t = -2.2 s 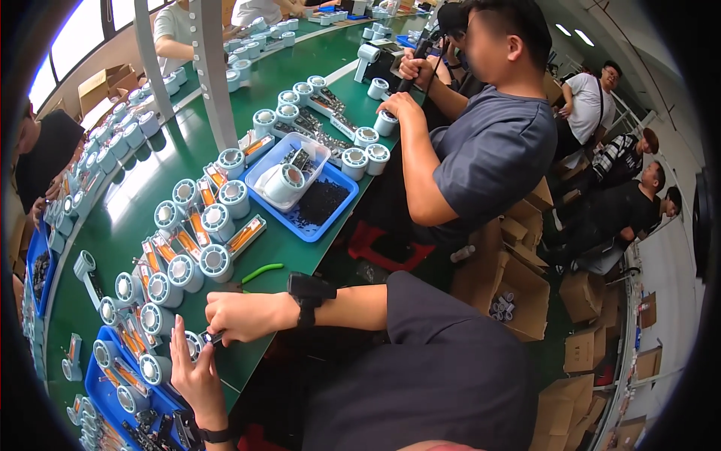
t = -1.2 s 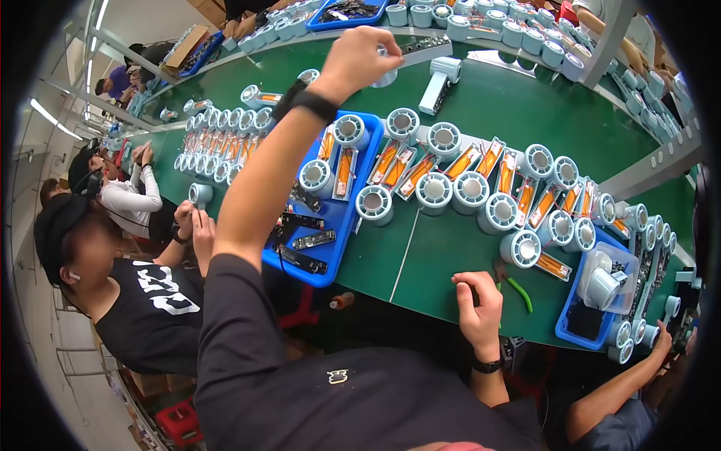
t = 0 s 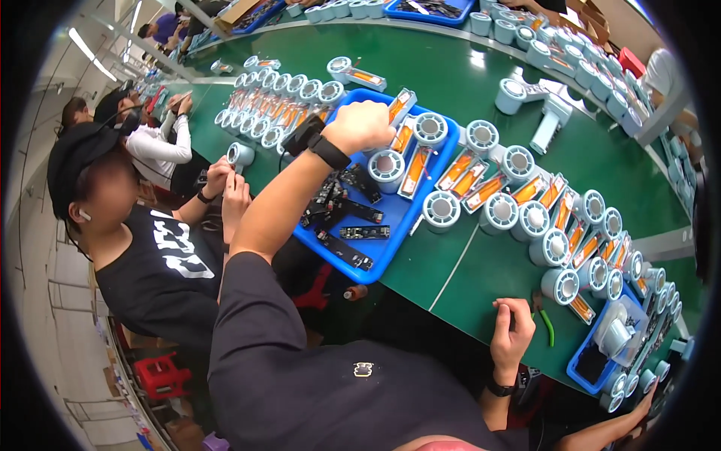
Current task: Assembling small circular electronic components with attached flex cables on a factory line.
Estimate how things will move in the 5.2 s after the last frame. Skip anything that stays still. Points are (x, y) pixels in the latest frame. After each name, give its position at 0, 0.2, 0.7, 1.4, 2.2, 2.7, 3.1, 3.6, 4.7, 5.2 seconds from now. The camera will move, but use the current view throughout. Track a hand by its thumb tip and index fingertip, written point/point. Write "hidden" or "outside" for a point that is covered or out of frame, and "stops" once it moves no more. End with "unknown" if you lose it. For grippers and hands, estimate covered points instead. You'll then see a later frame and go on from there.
light blue handheld fan with orange battery: (389, 117) (376, 139) stops
light blue handheld fan with orange battery: (353, 73) (353, 73) (385, 62) (351, 126) stops
light blue handheld fan with orange battery: (566, 292) (566, 292) (566, 292) (566, 292) (566, 292) (566, 292) (566, 292) (536, 303) (493, 290) (493, 289)
narrow black circuit board: hidden hidden hidden hidden (339, 186) (300, 176) (287, 164) (446, 298) (466, 304) (469, 311)
left hand: (391, 128)/(376, 121) (396, 138)/(374, 143) (401, 67)/(385, 52) (323, 147)/(316, 131) (341, 200)/(336, 182) (315, 171)/(307, 160) (293, 169)/(281, 157) (442, 305)/(447, 291) (469, 314)/(479, 298) (466, 315)/(479, 301)
right hand: (503, 305)/(500, 303) (506, 307)/(503, 306) (507, 307)/(503, 306) (497, 311)/(494, 308) (510, 305)/(506, 304) (498, 322)/(497, 317) (576, 318)/(585, 306) (531, 328)/(549, 315) (496, 321)/(502, 315) (478, 319)/(484, 310)

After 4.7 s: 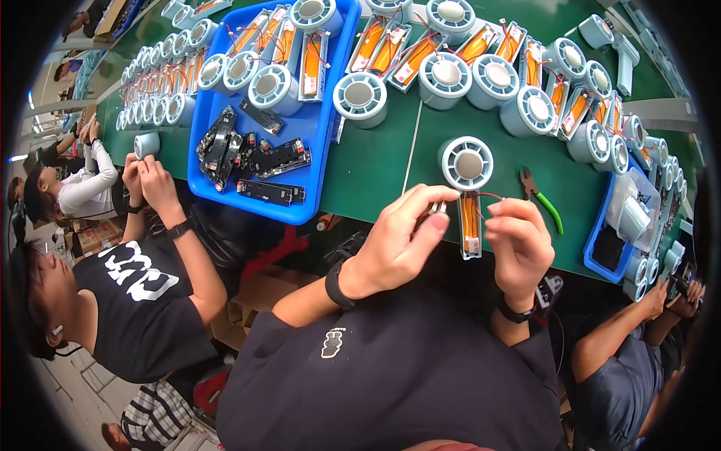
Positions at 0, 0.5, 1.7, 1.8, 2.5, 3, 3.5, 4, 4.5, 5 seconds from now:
narrow black circuit board: (437, 209) (443, 216) (447, 218) (449, 220) (444, 200) (440, 210) (449, 210) (451, 217) (449, 211) (448, 212)
left hand: (445, 220)/(452, 196) (441, 223)/(453, 199) (447, 229)/(455, 212) (449, 225)/(459, 213) (442, 214)/(450, 184) (432, 225)/(450, 197) (442, 221)/(456, 194) (446, 226)/(459, 203) (445, 221)/(456, 196) (442, 223)/(453, 196)
right hand: (484, 220)/(488, 212) (460, 221)/(463, 210) (454, 215)/(461, 211) (454, 218)/(465, 216) (486, 200)/(491, 191) (470, 202)/(465, 202) (466, 202)/(470, 202) (463, 207)/(468, 205) (466, 210)/(472, 199) (464, 223)/(466, 208)

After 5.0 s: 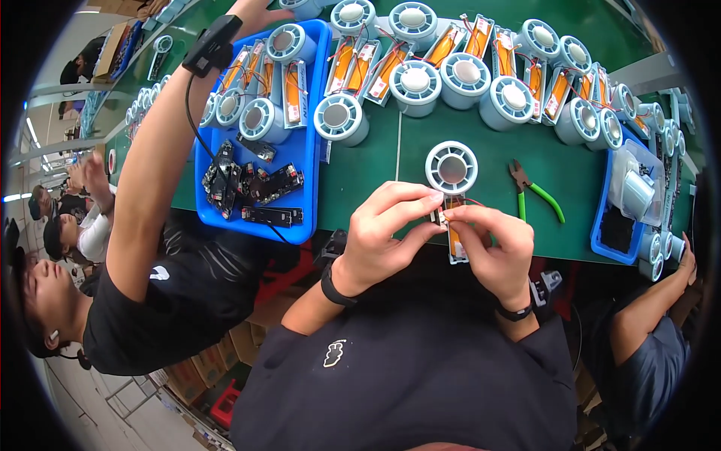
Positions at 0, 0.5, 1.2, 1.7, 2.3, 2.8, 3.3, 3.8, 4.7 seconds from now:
narrow black circuit board: (438, 215) (438, 215) (451, 225) (451, 225) (452, 218) (419, 214) (425, 182) (425, 179) (432, 172)
left hand: (436, 226)/(439, 198) (437, 227)/(440, 199) (446, 232)/(457, 207) (449, 233)/(457, 205) (454, 224)/(459, 207) (421, 229)/(431, 207) (438, 233)/(447, 204) (436, 226)/(445, 202) (458, 217)/(458, 202)
right hand: (458, 224)/(456, 209) (466, 217)/(462, 207) (463, 212)/(461, 211) (461, 214)/(460, 213) (453, 224)/(456, 212) (482, 208)/(486, 198) (460, 215)/(450, 213) (462, 220)/(453, 201) (471, 229)/(468, 178)

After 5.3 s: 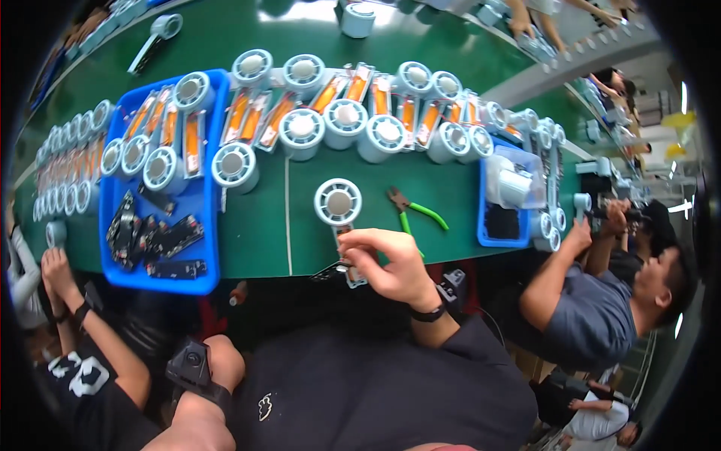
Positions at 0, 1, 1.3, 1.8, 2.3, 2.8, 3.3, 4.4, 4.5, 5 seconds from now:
light blue handheld fan with orange battery: (341, 219) (346, 225) (352, 235) (354, 228) (346, 221) (352, 226) (349, 222) (358, 215) (353, 215) outside
narrow black circuit board: (329, 272) (385, 257) (381, 254) (387, 231) (384, 243) (385, 245) (383, 243) (387, 243) (382, 241) outside
right hand: (354, 252)/(342, 242) (366, 266)/(370, 258) (380, 268)/(386, 252) (385, 237)/(383, 223) (377, 245)/(379, 223) (377, 248)/(378, 230) (377, 247)/(380, 229) (399, 237)/(384, 218) (389, 235)/(380, 216) (396, 250)/(372, 239)

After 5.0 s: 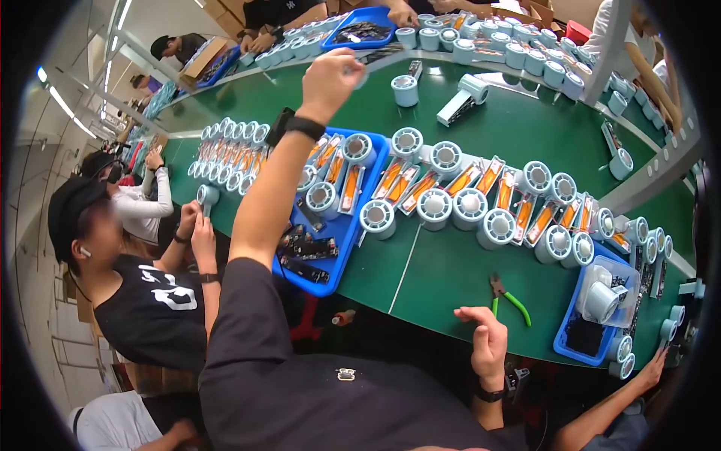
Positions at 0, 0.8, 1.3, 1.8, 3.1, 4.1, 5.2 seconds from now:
light blue handheld fan with orange battery: (289, 168) (289, 166) (286, 157) (299, 144) (444, 268) (455, 271) (455, 272)
light blue handheld fan with orange battery: (364, 67) (331, 102) (331, 102) (331, 102) (331, 102) hidden hidden
narrow black circuit board: (384, 54) (348, 90) (348, 90) (348, 90) (348, 90) hidden hidden
narrow black circuit board: hidden hidden hidden hidden (304, 215) (373, 294) (431, 299)
left hand: (361, 72)/(359, 68) (306, 166)/(296, 164) (290, 151)/(292, 159) (292, 155)/(305, 135) (303, 235)/(312, 224) (367, 294)/(382, 281) (436, 307)/(439, 294)
right hand: (475, 325)/(463, 311) (468, 323)/(463, 314) (477, 320)/(470, 312) (480, 320)/(473, 312) (445, 307)/(451, 295) (438, 304)/(438, 288) (440, 298)/(454, 293)

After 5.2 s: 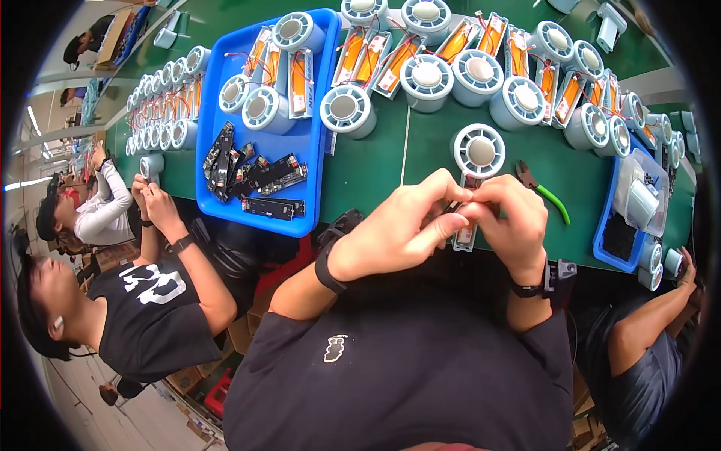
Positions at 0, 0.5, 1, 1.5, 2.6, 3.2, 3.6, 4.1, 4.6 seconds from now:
narrow black circuit board: (449, 209) (433, 215) (456, 213) (464, 216) (461, 212) (462, 211) (467, 210) (470, 217) (447, 200)
left hand: (459, 219)/(459, 200) (449, 230)/(453, 199) (451, 228)/(465, 202) (460, 225)/(471, 200) (455, 229)/(464, 200) (457, 229)/(469, 199) (455, 227)/(468, 200) (458, 217)/(465, 201) (429, 207)/(443, 185)
right hand: (460, 204)/(478, 196) (466, 223)/(485, 199) (475, 207)/(477, 206) (473, 209)/(476, 210) (489, 204)/(483, 203) (480, 211)/(484, 212) (478, 204)/(475, 205) (471, 218)/(467, 210) (476, 181)/(481, 166)

